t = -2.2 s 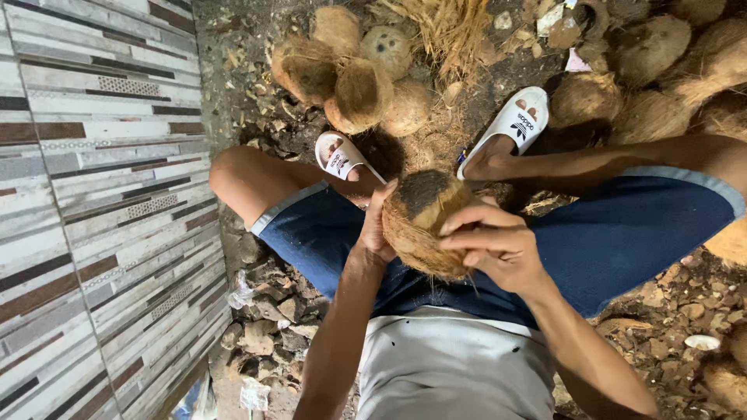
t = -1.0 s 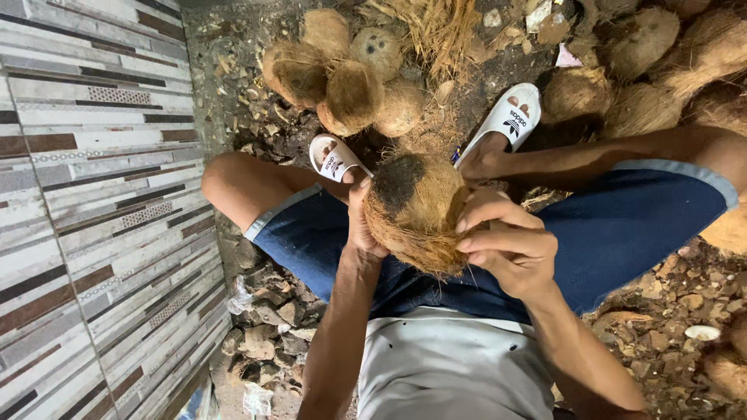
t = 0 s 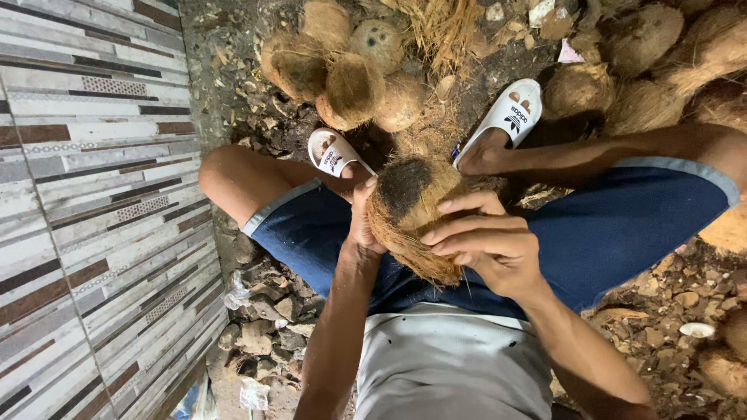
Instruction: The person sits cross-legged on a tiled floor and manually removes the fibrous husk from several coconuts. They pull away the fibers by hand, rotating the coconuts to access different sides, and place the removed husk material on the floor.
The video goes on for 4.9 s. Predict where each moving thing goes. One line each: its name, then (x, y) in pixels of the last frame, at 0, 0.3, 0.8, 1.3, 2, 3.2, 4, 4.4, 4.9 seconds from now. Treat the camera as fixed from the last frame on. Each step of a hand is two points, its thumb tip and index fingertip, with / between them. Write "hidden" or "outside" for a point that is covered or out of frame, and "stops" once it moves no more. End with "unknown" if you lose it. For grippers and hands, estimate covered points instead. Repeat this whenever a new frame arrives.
partly husked brown coconut: (420, 216) (438, 211) (454, 188) (432, 183) (422, 214) (423, 210) stops
left hand: (373, 186)/(387, 177) (390, 183)/(412, 176) (440, 205)/(408, 156) (436, 204)/(403, 147) (444, 194)/(437, 190) (422, 197)/(446, 171) (438, 196)/(434, 178) (423, 180)/(430, 182) (440, 182)/(443, 179)
right hand: (454, 262)/(438, 259) (495, 215)/(470, 231) (456, 188)/(451, 191) (437, 189)/(433, 195) (442, 193)/(445, 200) (426, 212)/(416, 206) (446, 207)/(442, 189) (427, 201)/(419, 201) (436, 208)/(440, 224)

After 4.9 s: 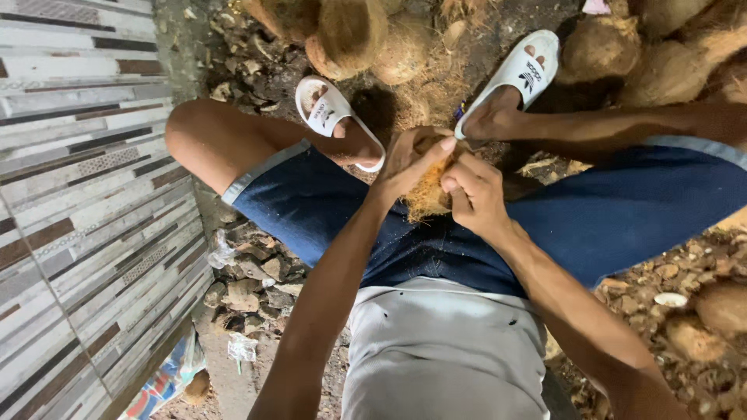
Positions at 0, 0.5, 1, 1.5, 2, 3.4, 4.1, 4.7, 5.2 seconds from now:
left hand: (452, 150)/(453, 146) (436, 136)/(435, 163) (428, 128)/(437, 159) (458, 145)/(455, 144) (471, 145)/(458, 140) (444, 139)/(450, 143) (437, 130)/(448, 143) (468, 141)/(458, 148) (477, 153)/(475, 148)
right hand: (445, 179)/(447, 196) (450, 174)/(458, 147) (439, 174)/(433, 160) (454, 162)/(452, 174) (451, 180)/(452, 193) (440, 167)/(436, 162) (426, 166)/(467, 167) (449, 168)/(468, 197) (450, 184)/(476, 217)

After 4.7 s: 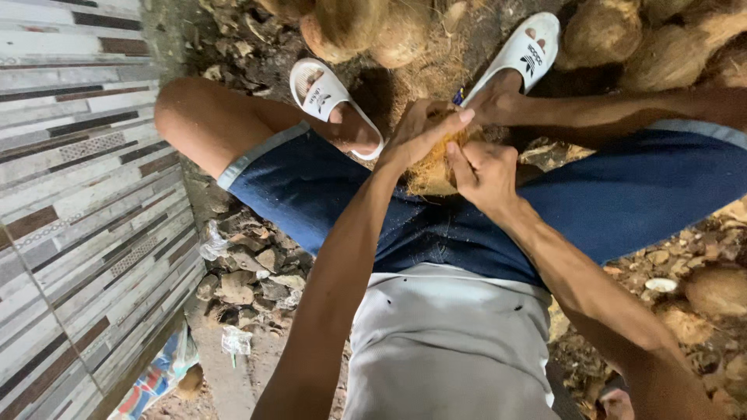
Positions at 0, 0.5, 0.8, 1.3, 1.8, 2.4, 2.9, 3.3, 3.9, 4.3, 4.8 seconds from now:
partly husked brown coconut: (437, 155) (443, 159) (434, 162) (436, 160) (445, 157) (447, 151) (444, 153) (440, 139) (409, 100) (420, 71) (414, 80)
tuft of coconut husk fiber: hidden hidden hidden hidden hidden (509, 161) (486, 143) (497, 110) (472, 36) (454, 3) outside
left hand: (470, 121)/(458, 131) (480, 133)/(475, 129) (462, 127)/(459, 132) (472, 133)/(466, 137) (480, 134)/(477, 128) (457, 111)/(453, 104) (462, 161)/(462, 121) (465, 127)/(456, 95) (419, 94)/(402, 59) (423, 73)/(403, 42) (411, 77)/(401, 59)
right hand: (449, 150)/(469, 180) (451, 166)/(478, 200) (448, 159)/(474, 176) (462, 145)/(478, 163) (454, 159)/(474, 193) (500, 165)/(509, 194) (491, 137)/(494, 163) (495, 97)/(506, 96) (464, 31)/(459, 31) (448, 11)/(446, 5) outside

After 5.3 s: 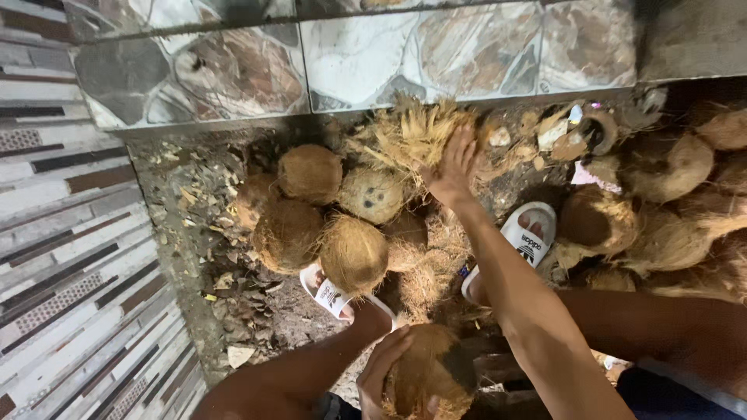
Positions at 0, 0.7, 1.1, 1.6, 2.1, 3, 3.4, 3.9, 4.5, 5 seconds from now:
partly husked brown coconut: (435, 389) (442, 401) outside outside outside outside outside outside outside outside
tuft of coconut husk fiber: (469, 128) (493, 170) stops
right hand: (417, 170)/(458, 131) outside/(551, 402) outside/(518, 408) outside outside outside outside outside outside outside

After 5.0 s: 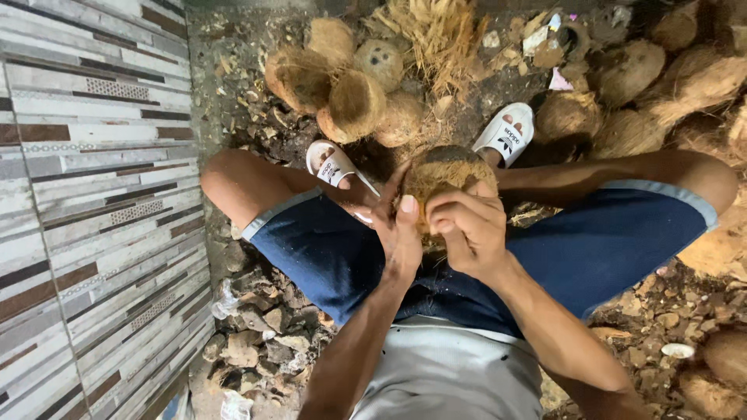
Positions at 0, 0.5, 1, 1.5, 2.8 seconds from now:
partly husked brown coconut: (449, 189) (445, 188) (449, 199) (433, 186) (387, 160)
left hand: (413, 203)/(412, 169) (430, 204)/(411, 151) (387, 188)/(409, 166) (385, 171)/(357, 183) (321, 145)/(347, 136)
right hand: (440, 223)/(431, 236) (446, 225)/(435, 239) (458, 246)/(440, 265) (421, 224)/(417, 196) (480, 157)/(473, 165)

